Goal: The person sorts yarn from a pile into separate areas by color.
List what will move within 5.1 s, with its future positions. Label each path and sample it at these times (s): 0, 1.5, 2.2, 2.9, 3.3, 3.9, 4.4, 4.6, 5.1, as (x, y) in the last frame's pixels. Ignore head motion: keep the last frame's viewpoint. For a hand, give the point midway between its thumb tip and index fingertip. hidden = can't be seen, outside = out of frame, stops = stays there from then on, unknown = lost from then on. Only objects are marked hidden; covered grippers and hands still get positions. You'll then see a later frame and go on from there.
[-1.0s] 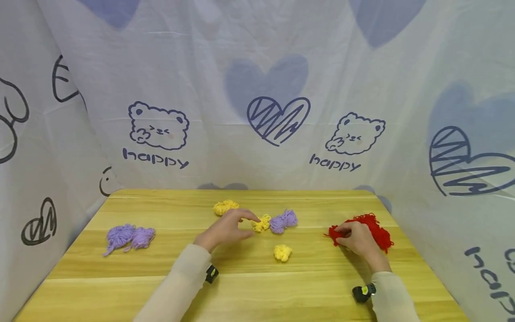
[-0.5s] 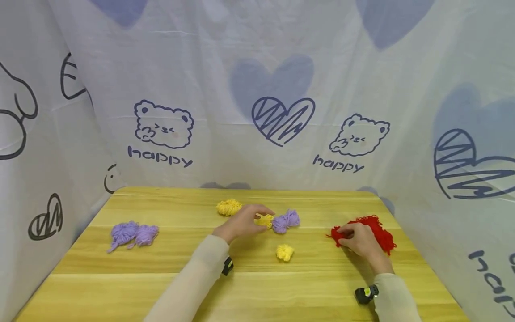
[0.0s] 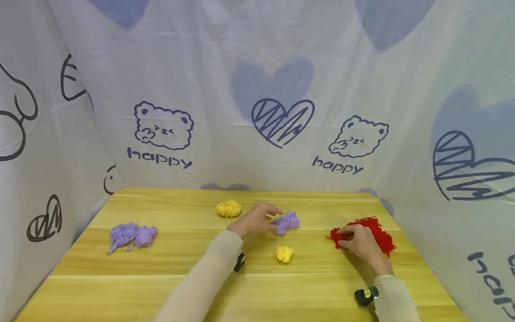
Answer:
purple yarn bundle: (286, 223) (294, 228) (288, 222) (273, 219) (259, 218) (240, 214) (225, 212) (218, 213) (205, 217)
left hand: (278, 218) (289, 227) (282, 222) (266, 221) (253, 219) (236, 217) (221, 215) (216, 216) (204, 220)

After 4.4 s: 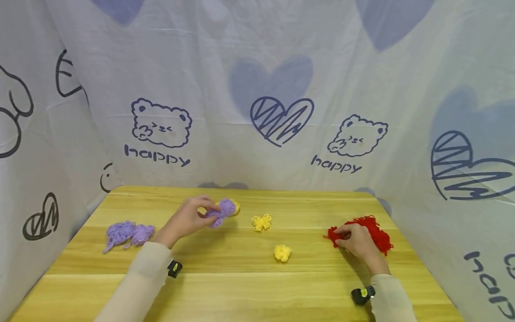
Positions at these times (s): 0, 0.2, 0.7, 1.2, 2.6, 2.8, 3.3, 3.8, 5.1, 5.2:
purple yarn bundle: (223, 211) (217, 212) (203, 216) (192, 220) (170, 226) (169, 228) (167, 231) stops
left hand: (219, 213) (214, 214) (202, 219) (193, 223) (171, 227) (170, 228) (169, 230) (169, 233) stops

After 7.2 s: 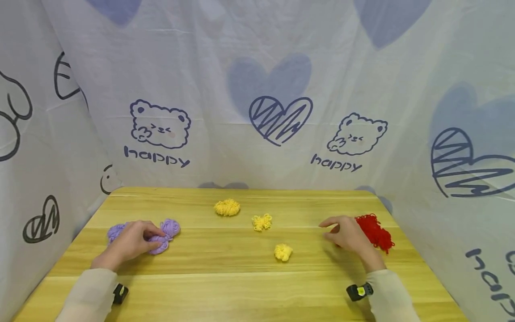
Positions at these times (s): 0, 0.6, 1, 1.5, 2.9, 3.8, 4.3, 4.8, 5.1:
loose yellow yarn tuft: (262, 223) (262, 223) (262, 223) (261, 223) (257, 211) (253, 211) (250, 211) stops
right hand: (317, 227) (287, 217) (275, 216) (266, 216) (258, 206) (254, 205) stops

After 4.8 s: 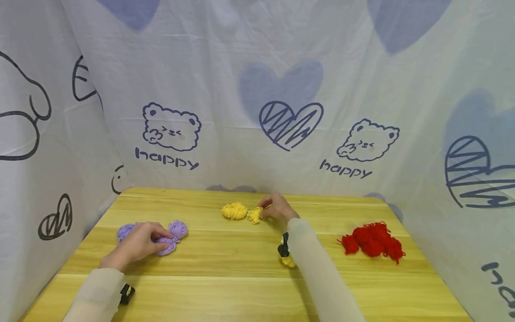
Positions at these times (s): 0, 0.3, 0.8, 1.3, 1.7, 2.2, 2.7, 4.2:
right hand: (258, 209) (259, 208) (262, 209) (262, 206) (264, 206) (271, 216) (282, 228) (284, 249)

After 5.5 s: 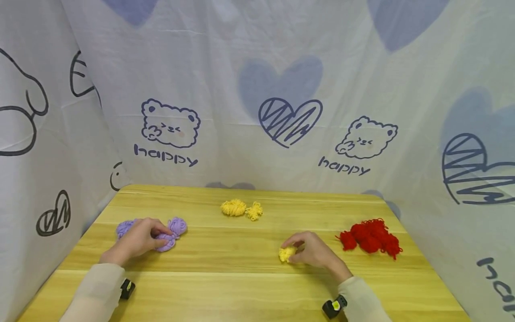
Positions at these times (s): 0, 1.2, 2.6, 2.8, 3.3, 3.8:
small yellow yarn ball: (286, 254) (286, 245) (281, 223) (279, 221) (276, 216) (271, 215)
right hand: (282, 249) (283, 241) (277, 219) (275, 217) (272, 212) (268, 211)

